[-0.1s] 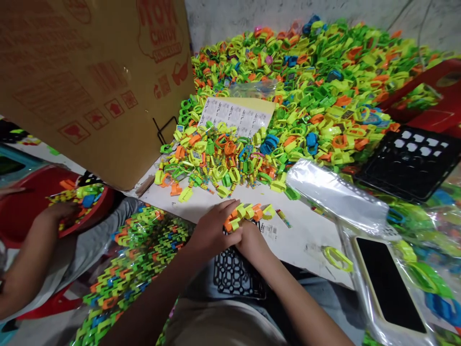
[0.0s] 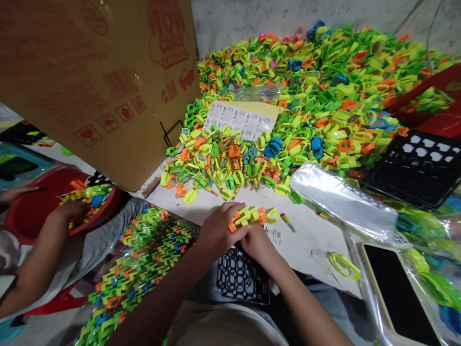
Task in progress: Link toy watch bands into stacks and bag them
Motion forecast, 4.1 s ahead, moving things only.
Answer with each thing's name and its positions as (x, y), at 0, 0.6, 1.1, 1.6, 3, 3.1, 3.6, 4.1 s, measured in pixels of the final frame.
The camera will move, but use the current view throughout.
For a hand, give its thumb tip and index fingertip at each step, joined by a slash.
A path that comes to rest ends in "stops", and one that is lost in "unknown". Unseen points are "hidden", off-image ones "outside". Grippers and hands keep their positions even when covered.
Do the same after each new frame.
black perforated tray holding toy watches: (242, 269) (240, 264) (246, 246) (245, 258) (242, 263) (241, 263) (237, 258) (247, 259)
yellow toy watch: (190, 196) (188, 197) (194, 240) (269, 231) (250, 212) (251, 215) hidden hidden
orange toy watch: (180, 191) (180, 191) (180, 191) (180, 191) (180, 191) (180, 191) (165, 207) (272, 243)
left hand: (244, 227)/(244, 204) (187, 199)/(184, 195) (193, 248)/(192, 244) (244, 236)/(244, 210) (257, 218)/(253, 202) (251, 220)/(248, 199) (170, 202)/(171, 200) (246, 251)/(251, 228)
right hand: (240, 232)/(231, 232) (261, 259)/(255, 253) (236, 267)/(230, 242) (250, 229)/(248, 225) (248, 225)/(242, 227) (247, 226)/(243, 227) (255, 243)/(249, 239) (256, 242)/(252, 238)

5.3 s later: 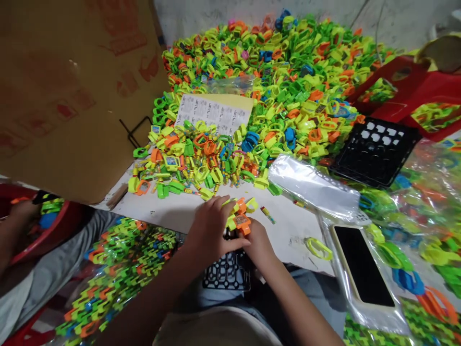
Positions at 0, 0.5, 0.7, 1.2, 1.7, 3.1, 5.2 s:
black perforated tray holding toy watches: (226, 264) (229, 272) (230, 261) (229, 250) (233, 240) (235, 249) hidden
orange toy watch: (242, 224) (246, 212) (248, 214) hidden hidden hidden hidden
yellow toy watch: hidden (120, 194) (120, 194) (128, 187) (175, 259) hidden hidden
green toy watch: hidden hidden hidden hidden (160, 192) (160, 192) (190, 238)
left hand: (243, 236)/(238, 202) (250, 224)/(244, 203) (209, 215)/(204, 195) (136, 193)/(127, 184) (162, 257)/(173, 250) (258, 208)/(256, 189) (192, 242)/(198, 222)
right hand: (240, 230)/(233, 231) (237, 228)/(241, 235) (236, 225)/(240, 228) (244, 240)/(243, 234) (209, 269)/(201, 246) (251, 216)/(249, 220) unknown

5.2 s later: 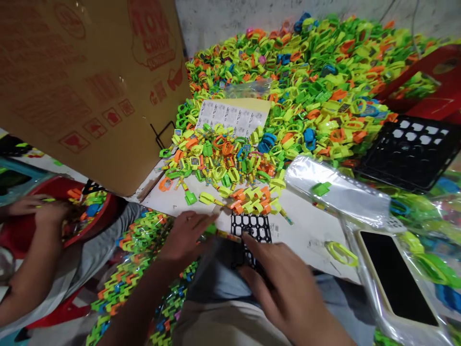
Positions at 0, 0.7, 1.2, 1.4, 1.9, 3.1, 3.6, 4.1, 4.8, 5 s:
black perforated tray holding toy watches: hidden (242, 242) (252, 240) (252, 241) (249, 236) (252, 242) (252, 242) (250, 245) (249, 247) (250, 249)
green toy watch: (211, 230) (250, 226) (233, 218) (241, 215) (239, 216) hidden hidden hidden hidden hidden
yellow toy watch: (207, 198) (207, 198) (207, 198) (207, 198) (205, 200) (255, 221) (252, 219) (247, 218) stops
left hand: (212, 233)/(218, 215) (223, 227)/(225, 215) (237, 225)/(232, 216) (241, 221)/(234, 214) (205, 205)/(203, 204) (254, 233)/(253, 206) (252, 224)/(257, 200) (246, 223)/(256, 202) (241, 224)/(254, 205) (241, 222)/(256, 205)

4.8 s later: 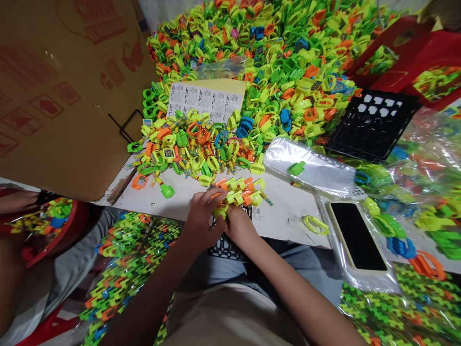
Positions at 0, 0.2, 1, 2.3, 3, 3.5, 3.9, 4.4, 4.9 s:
black perforated tray holding toy watches: (230, 235) (231, 237) (231, 238) (235, 236) (245, 223) (249, 224) (247, 225) (251, 225) (249, 228)
green toy watch: (167, 190) (167, 190) (167, 190) (167, 190) (167, 200) (278, 215) (261, 203) (249, 201) (249, 195)
left hand: (219, 214)/(230, 194) (219, 213)/(232, 194) (232, 208)/(233, 188) (241, 204)/(241, 181) (174, 208)/(169, 209) (239, 218)/(235, 209) (238, 201)/(242, 195) (250, 208)/(249, 186) (246, 195)/(245, 180)
right hand: (224, 216)/(219, 213) (222, 215)/(221, 214) (225, 214)/(220, 214) (230, 214)/(226, 214) (248, 215)/(245, 212) (253, 215)/(251, 214) (246, 206)/(243, 204) (247, 210)/(242, 210) (248, 207)/(245, 210)

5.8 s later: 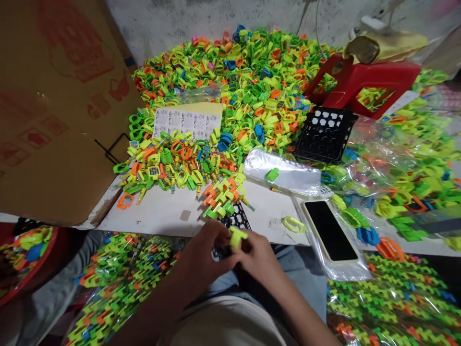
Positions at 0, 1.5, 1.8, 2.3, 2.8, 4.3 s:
black perforated tray holding toy watches: (232, 223) (228, 231) (224, 233) (228, 229) (234, 230) (245, 235)
yellow toy watch: hidden (178, 178) (181, 182) (195, 235) (261, 211) (252, 211)
left hand: (233, 246)/(227, 238) (184, 183)/(179, 174) (182, 187)/(181, 180) (191, 239)/(182, 250) (239, 220)/(236, 204) (254, 209)/(243, 190)
right hand: (235, 243)/(234, 244) (237, 219)/(235, 212) (238, 228)/(234, 223) (215, 256)/(214, 236) (245, 213)/(246, 212) (243, 217)/(238, 220)

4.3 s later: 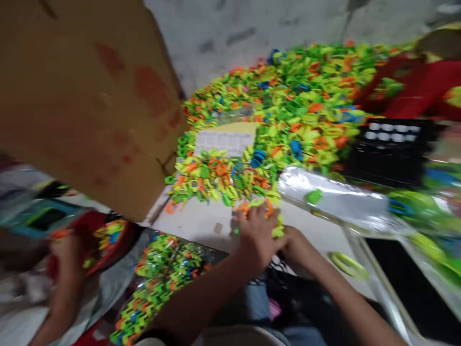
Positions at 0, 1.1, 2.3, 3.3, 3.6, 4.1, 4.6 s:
black perforated tray holding toy watches: (270, 255) (251, 248) (267, 241) stops
small heap of colorful toy watches: (216, 179) (216, 179) (185, 180) (198, 184) (203, 186) (201, 187) (194, 184)
left hand: (280, 227)/(268, 205) (201, 202)/(196, 188) (208, 198)/(199, 184) (203, 184)/(205, 165) (186, 163)/(178, 153) (191, 170)/(188, 162) (206, 184)/(210, 161)
right hand: (268, 234)/(262, 236) (265, 236)/(269, 236) (216, 255)/(208, 240) (216, 249)/(207, 234) (220, 249)/(207, 235) (216, 249)/(206, 232) (206, 240)/(203, 226)

